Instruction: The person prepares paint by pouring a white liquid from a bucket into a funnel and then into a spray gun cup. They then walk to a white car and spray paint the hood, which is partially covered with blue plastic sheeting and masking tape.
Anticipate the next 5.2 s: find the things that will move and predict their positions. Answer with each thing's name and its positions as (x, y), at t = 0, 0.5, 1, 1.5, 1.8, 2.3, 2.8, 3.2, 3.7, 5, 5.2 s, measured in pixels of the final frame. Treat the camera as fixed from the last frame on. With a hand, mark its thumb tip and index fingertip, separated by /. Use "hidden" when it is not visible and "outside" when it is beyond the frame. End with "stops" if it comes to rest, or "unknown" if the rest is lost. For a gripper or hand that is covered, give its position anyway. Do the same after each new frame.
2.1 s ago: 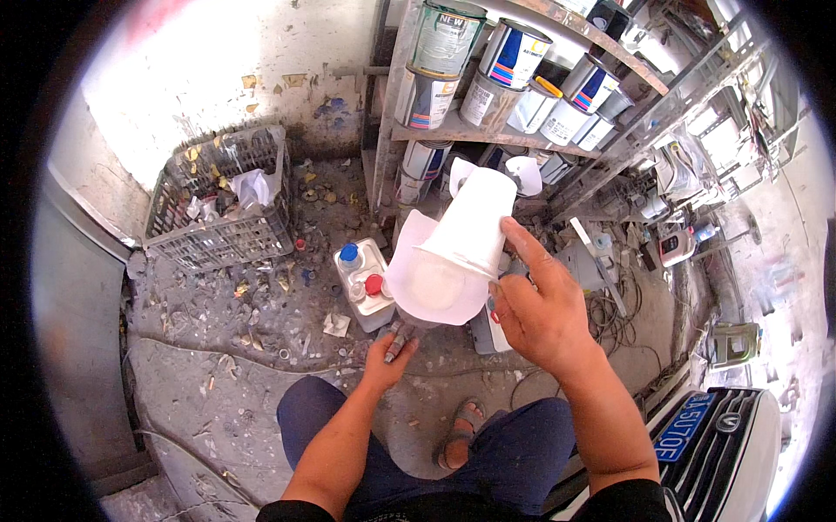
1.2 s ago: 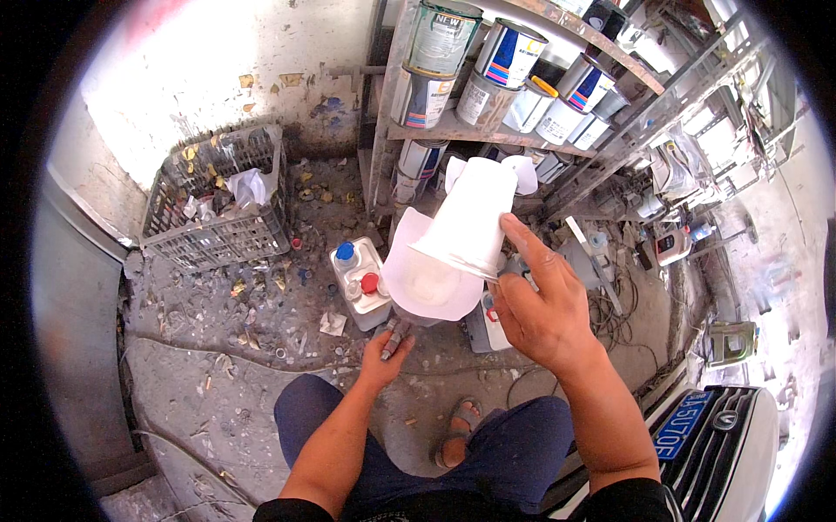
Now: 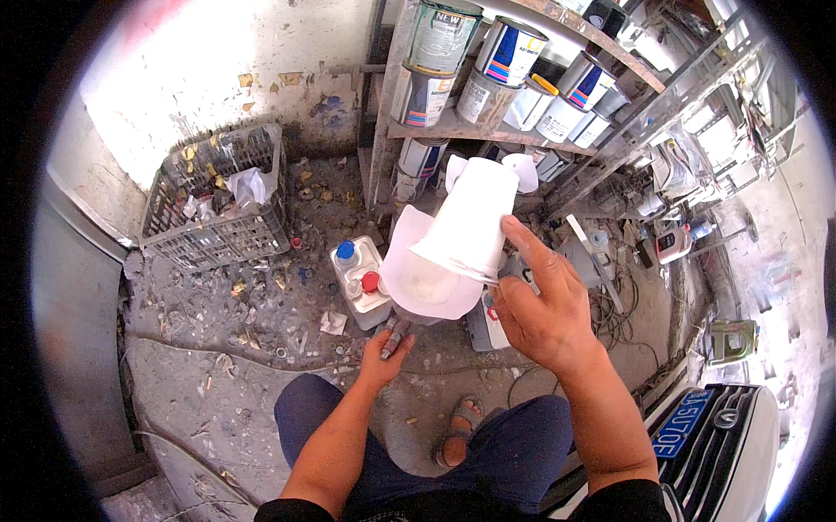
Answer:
spray gun with paint cup: (401, 325) (401, 327) (401, 327) (400, 328) (395, 332) (383, 338) (384, 335) (390, 334) (407, 304) (404, 295) (401, 296)
white plastic mixing cup: (470, 218) (480, 222) (487, 221) (493, 233) (515, 222) (481, 276) (480, 279) (480, 279) (480, 279) (480, 279) hidden
white paper strainer funnel: (426, 278) (427, 278) (429, 276) (427, 274) (428, 272) (403, 276) (403, 273) (411, 274) (451, 246) (486, 255) (478, 273)
right hand: (510, 292)/(522, 291) (510, 292)/(521, 291) (507, 289)/(520, 286) (516, 267)/(523, 273) (538, 242)/(526, 248) (487, 290)/(484, 293) (500, 296)/(492, 306) (490, 314)/(498, 293) (485, 311)/(491, 299) (499, 299)/(502, 291) (494, 313)/(499, 298)

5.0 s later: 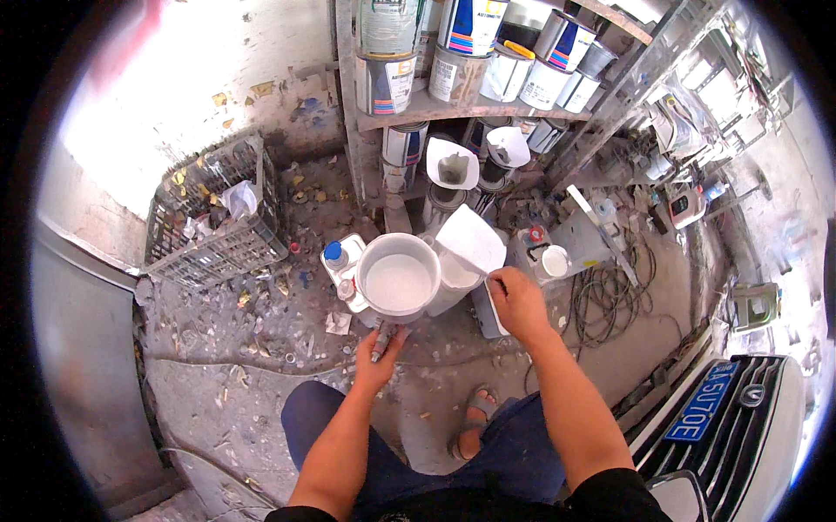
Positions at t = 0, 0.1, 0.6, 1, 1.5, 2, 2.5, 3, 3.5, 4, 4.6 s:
spray gun with paint cup: (396, 290) (395, 291) (349, 304) (333, 321) (371, 312) (416, 298) (417, 303) (414, 303) stops
white paper strainer funnel: (470, 240) (467, 259) (460, 249) stops
long metal stirring stick: (604, 234) (604, 234) (604, 234) (596, 235) (606, 199) (543, 229) (524, 233) (507, 252) (499, 265) stops
left hand: (402, 340)/(392, 328) (402, 340)/(392, 329) (378, 351)/(361, 340) (369, 351)/(368, 355) (383, 351)/(382, 347) (403, 343)/(399, 340) (400, 347)/(396, 347) (398, 347)/(395, 344) stops
right hand: (492, 285)/(495, 276) (490, 300)/(495, 283) (599, 285)/(598, 285) (624, 266)/(610, 265) (668, 240)/(660, 236) (610, 217)/(600, 196) (560, 223)/(552, 211) (533, 246)/(526, 243) (521, 258)/(520, 262) (514, 259)/(513, 270) (521, 261)/(521, 257)

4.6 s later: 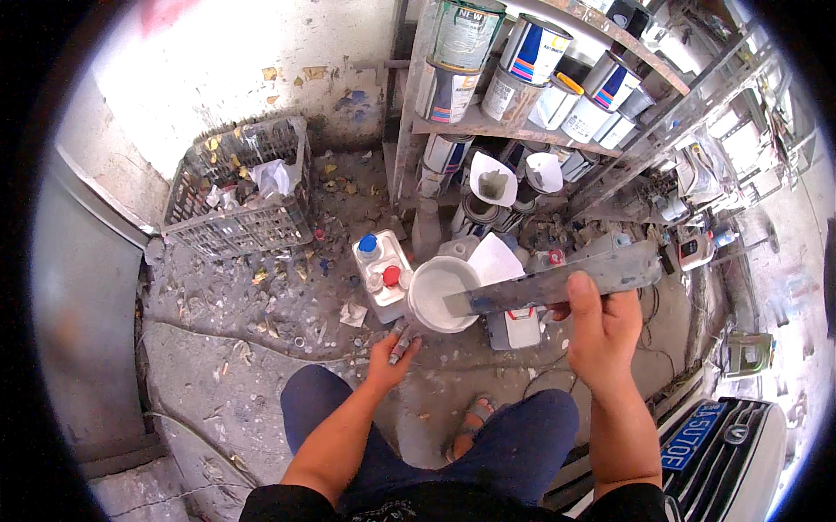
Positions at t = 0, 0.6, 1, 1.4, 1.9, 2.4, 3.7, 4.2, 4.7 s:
long metal stirring stick: (554, 283) (587, 270) (588, 269) (589, 268) (587, 266) (563, 270) (547, 279) (565, 271) (547, 293)
right hand: (574, 279)/(570, 275) (694, 262)/(685, 251) (698, 263)/(688, 252) (695, 260)/(684, 249) (690, 253)/(679, 244) (653, 251)/(646, 249) (631, 262)/(625, 266) (659, 254)/(652, 255) (635, 293)/(632, 275)

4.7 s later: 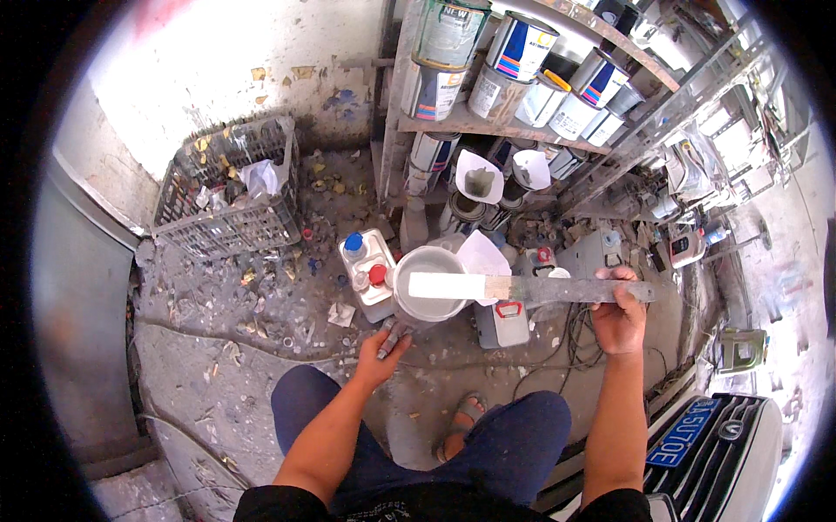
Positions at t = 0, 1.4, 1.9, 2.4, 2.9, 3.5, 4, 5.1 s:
spray gun with paint cup: (423, 295) (389, 301) (356, 309) (315, 303) (241, 315) (141, 314) (94, 370) hidden
long metal stirring stick: (533, 288) (631, 276) (617, 271) (612, 266) (612, 266) (612, 266) (612, 266) hidden
left hand: (406, 341)/(402, 341) (393, 347)/(383, 340) (388, 346)/(384, 348) (368, 337)/(367, 346) (313, 343)/(314, 353) (207, 369)/(214, 381) (181, 452)/(194, 463) unknown
right hand: (624, 288)/(621, 271) (661, 328)/(655, 325) (633, 309)/(627, 305) (627, 304)/(617, 301) (553, 435)/(549, 431) outside (580, 513)/(571, 509) (422, 392)/(427, 386)

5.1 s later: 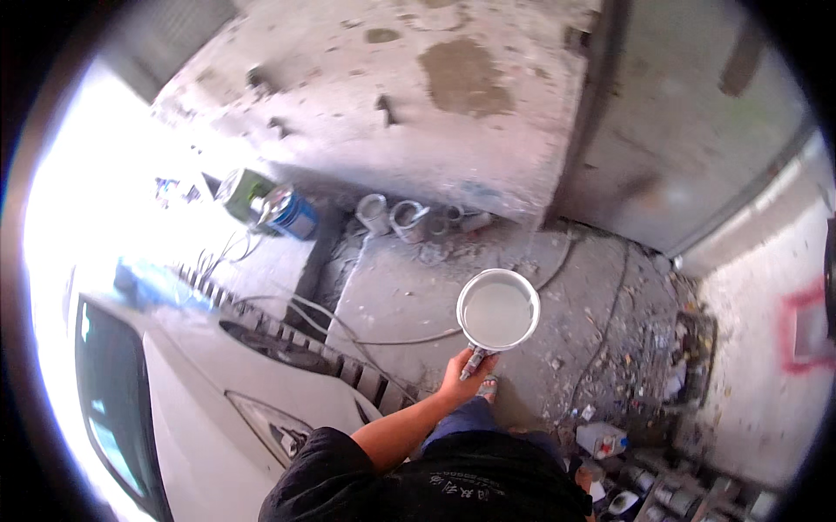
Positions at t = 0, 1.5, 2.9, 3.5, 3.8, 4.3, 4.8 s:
spray gun with paint cup: (494, 320) (269, 321) (206, 298) (209, 290) (212, 290) (222, 279) (205, 233)
round paint cup lid: hidden (281, 202) (281, 202) (281, 203) (282, 203) (242, 182) (170, 185)
left hand: (492, 358)/(488, 358) (290, 320)/(294, 323) (223, 277)/(231, 277) (231, 276)/(239, 275) (236, 275)/(242, 274) (234, 258)/(238, 260) (216, 230)/(221, 233)
right hand: (574, 464)/(572, 465) (466, 247)/(467, 248) (332, 195)/(333, 193) (293, 206)/(280, 200) (293, 204)/(281, 202) (244, 175)/(251, 177) (178, 178)/(183, 177)

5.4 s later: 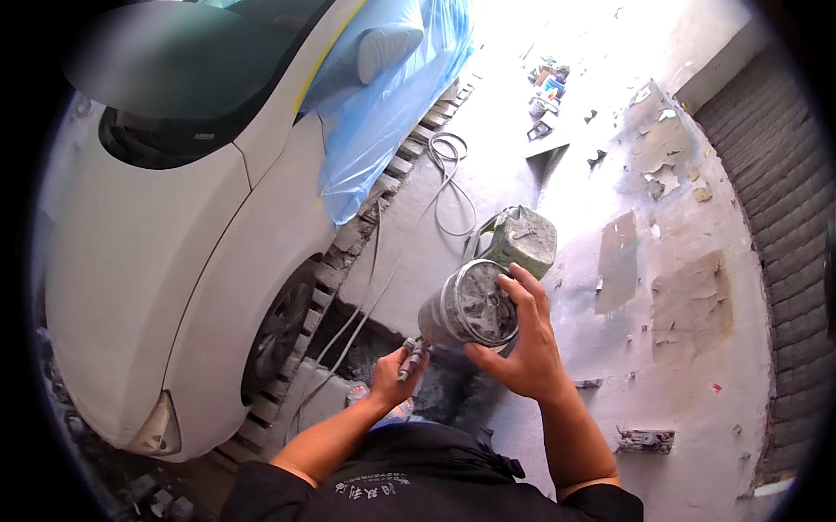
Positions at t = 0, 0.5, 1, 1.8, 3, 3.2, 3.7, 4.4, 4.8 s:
spray gun with paint cup: (448, 317) (466, 325) (494, 332) (523, 346) (504, 358) (494, 343) (484, 342) (467, 344) (453, 357)
round paint cup lid: (486, 303) (502, 310) (528, 316) (564, 338) (541, 357) (541, 334) (531, 334) (505, 343) (489, 353)
left hand: (426, 358)/(418, 357) (440, 361)/(433, 359) (458, 370)/(453, 362) (477, 380)/(470, 373) (458, 382)/(449, 378) (453, 373)/(446, 368) (455, 374)/(447, 369) (447, 373)/(438, 374) (437, 385)/(426, 382)
right hand: (475, 346)/(508, 280) (498, 352)/(491, 288) (526, 352)/(520, 292) (559, 372)/(564, 311) (524, 382)/(532, 327) (511, 340)/(550, 301) (500, 349)/(525, 300) (482, 353)/(507, 309) (465, 356)/(496, 315)

